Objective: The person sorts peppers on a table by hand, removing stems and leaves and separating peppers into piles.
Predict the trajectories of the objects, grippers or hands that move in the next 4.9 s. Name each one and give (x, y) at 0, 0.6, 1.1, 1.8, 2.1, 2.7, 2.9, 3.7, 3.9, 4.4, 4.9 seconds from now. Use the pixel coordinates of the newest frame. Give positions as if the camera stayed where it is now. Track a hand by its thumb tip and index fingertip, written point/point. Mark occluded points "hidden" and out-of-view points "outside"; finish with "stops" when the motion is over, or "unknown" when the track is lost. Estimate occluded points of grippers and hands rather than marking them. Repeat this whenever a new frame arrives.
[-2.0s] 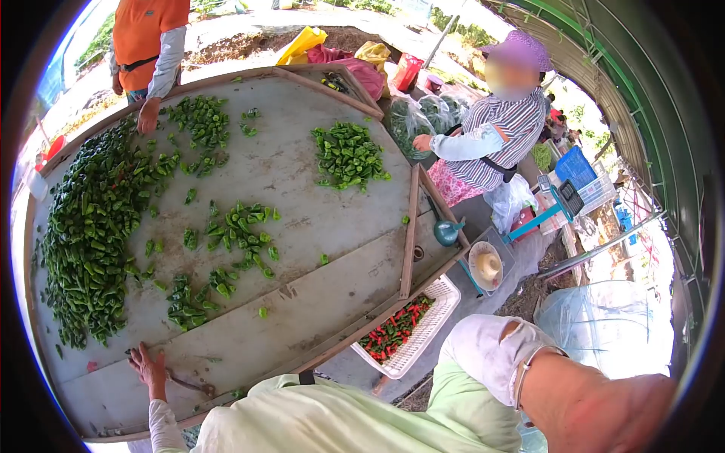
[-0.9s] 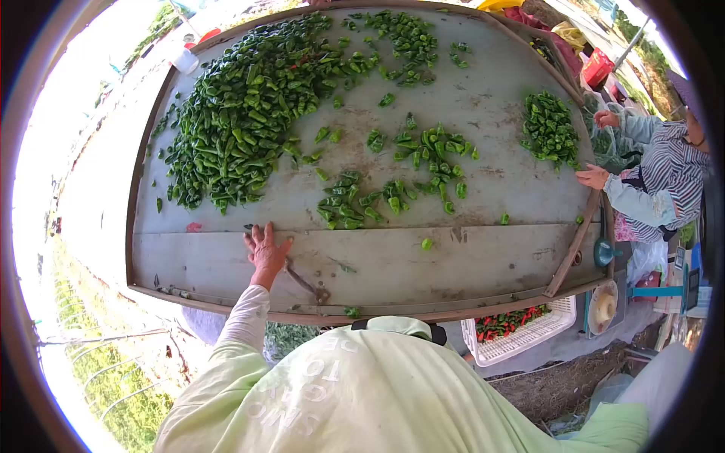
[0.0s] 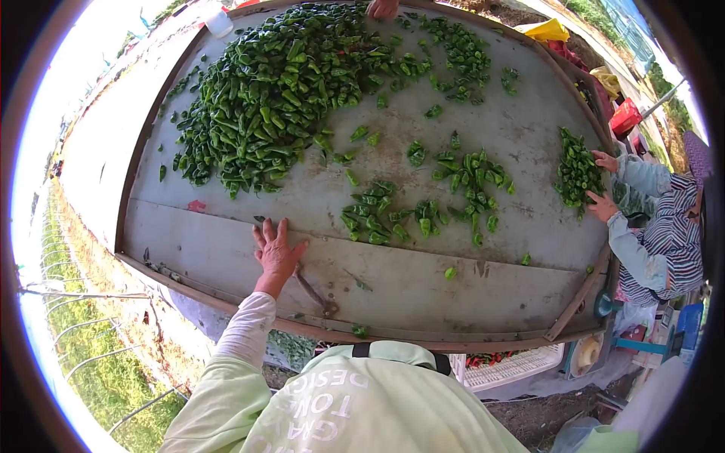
cluster of small green peppers: (431, 198) (431, 198) (451, 190) (458, 188) (487, 179) (500, 167) (494, 162) (489, 170) stops
few slim green peppers: hidden hidden hidden hidden hidden (336, 149) (336, 149) (336, 149) (336, 149) (335, 151) (405, 193)

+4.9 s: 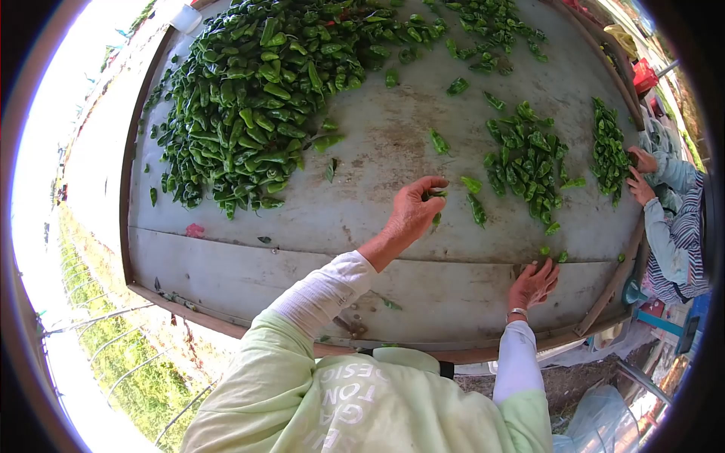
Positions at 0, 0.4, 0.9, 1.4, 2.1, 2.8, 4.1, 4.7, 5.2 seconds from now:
few slim green peppers: (433, 199) (443, 218) (462, 206) (464, 215) stops
handful of green peppers with stems: hidden hidden hidden hidden hidden hidden (358, 194) (362, 196) (381, 207)
left hand: (441, 200)/(445, 185) (444, 201)/(459, 197) (470, 199)/(474, 192) (349, 185)/(350, 177) (224, 226)/(224, 227) (306, 87)/(326, 60) (328, 199)/(334, 179) (357, 194)/(356, 189) (381, 218)/(385, 206)

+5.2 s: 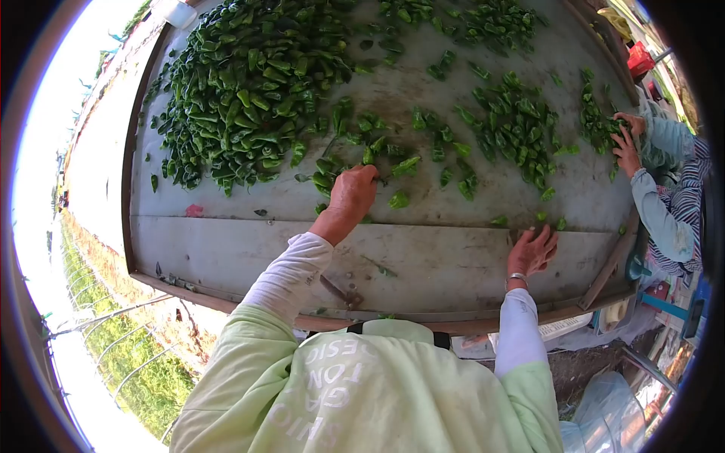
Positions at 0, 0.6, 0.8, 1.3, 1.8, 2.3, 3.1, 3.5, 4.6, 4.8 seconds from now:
handful of green peppers with stems: (372, 172) (395, 258) (387, 282) (293, 336) (283, 367) (275, 318) (276, 266) (271, 256) (249, 233) (250, 234)
left hand: (372, 183)/(375, 171) (385, 258)/(394, 256) (385, 282)/(394, 285) (290, 339)/(297, 334) (268, 357)/(272, 351) (265, 306)/(276, 296) (272, 245)/(284, 256) (265, 237)/(275, 247) (255, 222)/(259, 226) (256, 223)/(259, 226)
right hand: (532, 230)/(547, 227) (437, 259)/(442, 226) (403, 292)/(397, 279) (417, 277)/(411, 282) (386, 182)/(389, 173) (406, 191)/(410, 184) (399, 176)/(408, 154) (429, 154)/(431, 148) (410, 134)/(411, 134) (362, 152)/(360, 144)

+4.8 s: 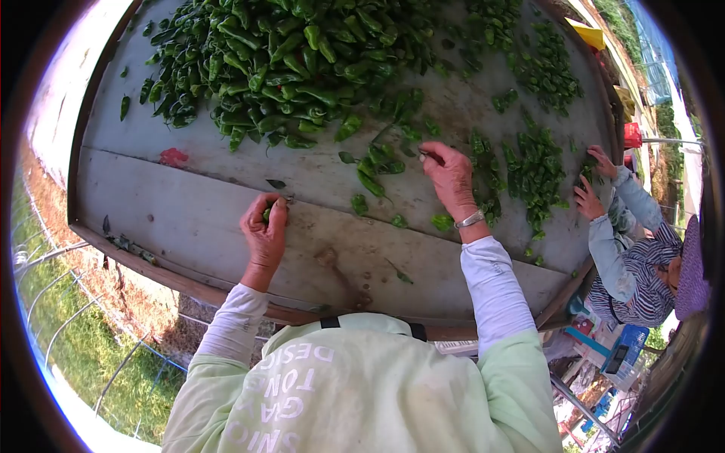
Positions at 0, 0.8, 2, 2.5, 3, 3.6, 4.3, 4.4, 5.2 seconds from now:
handful of green peppers with stems: (268, 213) (268, 215) (268, 215) (268, 216) (268, 216) (267, 213) (269, 216) (269, 215) (290, 193)
thin green pepper stem: (382, 133) (382, 133) (362, 161) (154, 288) hidden hidden hidden hidden hidden
few stubby green peppers: (376, 170) (376, 170) (376, 170) (376, 170) (425, 201) (518, 210) (518, 210) hidden hidden
left hand: (280, 201)/(282, 205) (278, 202)/(281, 205) (279, 203)/(279, 204) (281, 203)/(281, 206) (280, 203)/(282, 205) (277, 200)/(284, 200) (279, 203)/(282, 204) (280, 204)/(283, 204) (303, 184)/(305, 183)
right hand: (427, 157)/(427, 148) (452, 176)/(453, 167) (356, 170)/(357, 165) (233, 286)/(208, 257) (431, 221)/(424, 210) (367, 191)/(363, 184) (365, 209)/(360, 179) (430, 194)/(430, 167) unknown

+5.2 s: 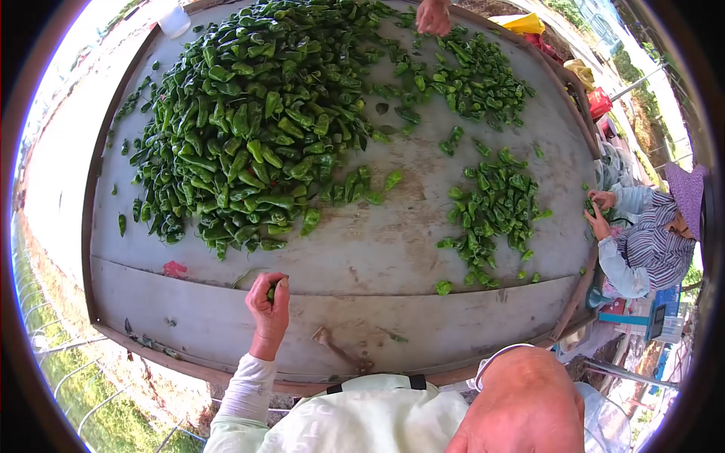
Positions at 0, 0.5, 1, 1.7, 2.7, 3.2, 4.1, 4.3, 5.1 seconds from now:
handful of green peppers with stems: (272, 292) (314, 247) (316, 238) (316, 238) (316, 238) (316, 236) (374, 309) (372, 309) (374, 303)
leafy pepper sprig: hidden hidden (362, 122) (437, 193) (437, 192) (454, 217) (394, 311) (402, 323) hidden
left hand: (280, 282)/(282, 281) (322, 237)/(319, 236) (325, 231)/(321, 229) (326, 231)/(322, 230) (325, 230)/(321, 229) (325, 231)/(321, 229) (377, 288)/(387, 292) (372, 289)/(385, 294) (373, 285)/(383, 288)

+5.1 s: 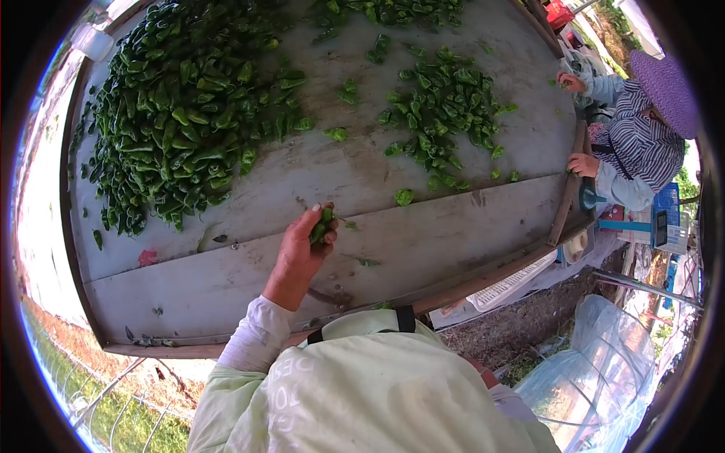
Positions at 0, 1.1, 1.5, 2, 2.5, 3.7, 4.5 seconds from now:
handful of green peppers with stems: (322, 225) (326, 225) (327, 236) (328, 235) (404, 273) hidden hidden
left hand: (315, 206)/(329, 208) (320, 198)/(333, 190) (311, 214)/(335, 211) (305, 211)/(337, 206) (413, 275)/(422, 255) (300, 254)/(292, 235) (265, 123)/(240, 92)
right hand: (449, 364)/(446, 359) (399, 271)/(388, 264) (409, 249)/(399, 240) (450, 328)/(447, 318) (410, 251)/(392, 240) unknown

